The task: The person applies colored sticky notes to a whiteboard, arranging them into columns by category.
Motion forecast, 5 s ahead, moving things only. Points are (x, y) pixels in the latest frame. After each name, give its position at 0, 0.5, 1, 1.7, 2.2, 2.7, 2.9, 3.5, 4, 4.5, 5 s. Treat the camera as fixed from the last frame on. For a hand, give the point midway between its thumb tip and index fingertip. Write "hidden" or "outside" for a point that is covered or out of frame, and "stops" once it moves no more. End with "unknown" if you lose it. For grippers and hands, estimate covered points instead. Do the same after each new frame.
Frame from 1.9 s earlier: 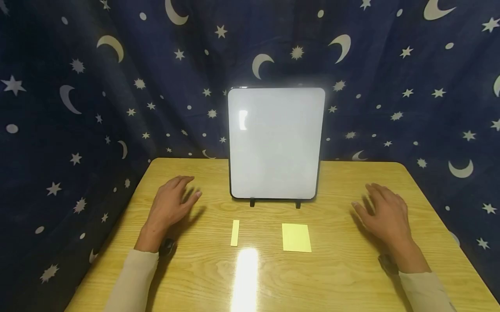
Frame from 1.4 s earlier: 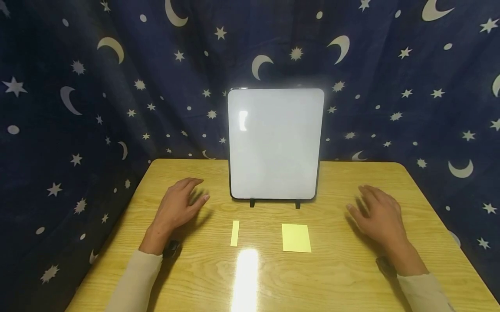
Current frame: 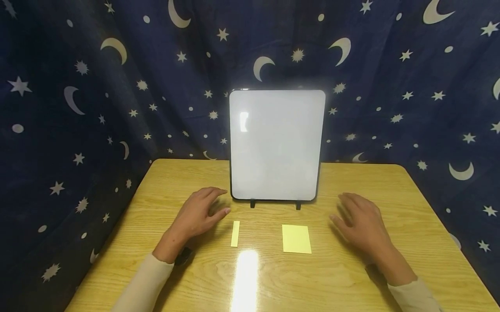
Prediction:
left hand: (229, 201) (237, 207) (247, 215) (260, 223) (271, 229) (277, 235) (280, 236) (289, 241) stops
right hand: (339, 208) (334, 209) (329, 213) (322, 217) (316, 221) (310, 227) (308, 230) (303, 236) (299, 242) stops

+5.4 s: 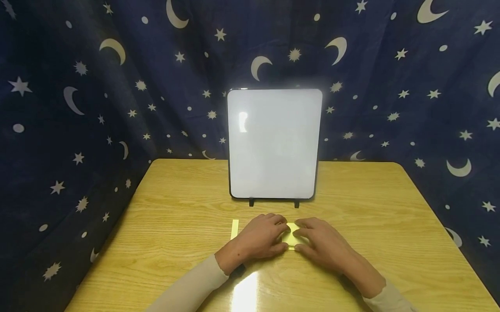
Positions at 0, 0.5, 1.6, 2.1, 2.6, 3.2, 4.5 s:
square yellow sticky note: (294, 235) (293, 232) (293, 230) (294, 229) (293, 229) (293, 227) (292, 222)
left hand: (290, 240) (289, 237) (294, 252) (296, 262) stops
right hand: (297, 242) (299, 244) (302, 237) (301, 234) (300, 234) (300, 234) (301, 227)

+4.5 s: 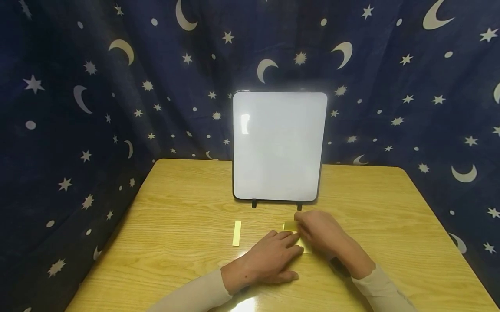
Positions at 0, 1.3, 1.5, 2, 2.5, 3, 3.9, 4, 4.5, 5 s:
square yellow sticky note: (295, 224) (295, 217) (295, 210) (296, 202) (298, 194) (299, 187) (303, 172) (304, 171) (302, 164) (304, 156)
left hand: (302, 266) (302, 266) (302, 265) (302, 264) (301, 260) (293, 239) (254, 191) (251, 188) (237, 177) (230, 172)
right hand: (304, 229) (301, 215) (302, 211) (304, 206) (308, 197) (310, 191) (311, 175) (311, 173) (308, 164) (309, 156)

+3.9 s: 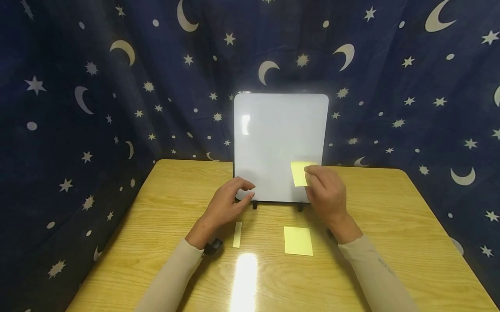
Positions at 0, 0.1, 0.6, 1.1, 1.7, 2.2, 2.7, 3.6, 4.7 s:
square yellow sticky note: (305, 174) (305, 173) (304, 166) (305, 158) (305, 148) (305, 145) (304, 141) stops
left hand: (255, 192) (252, 189) (238, 178) (231, 173) (233, 173) stops
right hand: (313, 176) (313, 175) (309, 166) (310, 158) (309, 148) (309, 144) (309, 140) stops

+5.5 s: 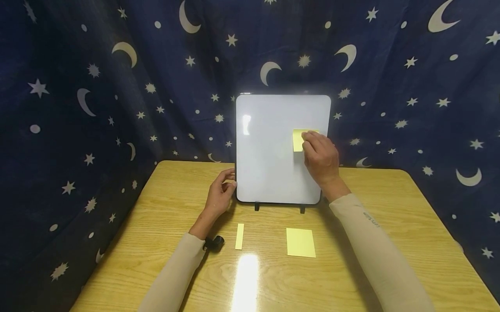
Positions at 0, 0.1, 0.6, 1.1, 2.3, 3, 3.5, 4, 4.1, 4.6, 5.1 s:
left hand: (237, 176) (236, 177) (237, 176) (237, 176) (237, 176) (235, 173) (240, 166) (254, 164) (256, 163) (270, 161) (284, 156)
right hand: (310, 142) (310, 142) (311, 145) (307, 148) (307, 151) stops

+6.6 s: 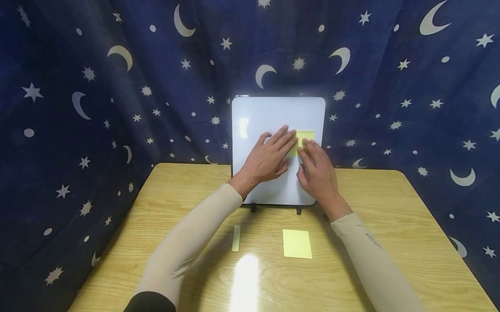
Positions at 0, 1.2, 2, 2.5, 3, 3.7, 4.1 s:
left hand: (295, 149) (313, 148) (321, 148) (322, 149) (322, 149) (314, 151) (306, 157)
right hand: (303, 155) (303, 157) (301, 156) (300, 157) (302, 157) (306, 163) (306, 167)

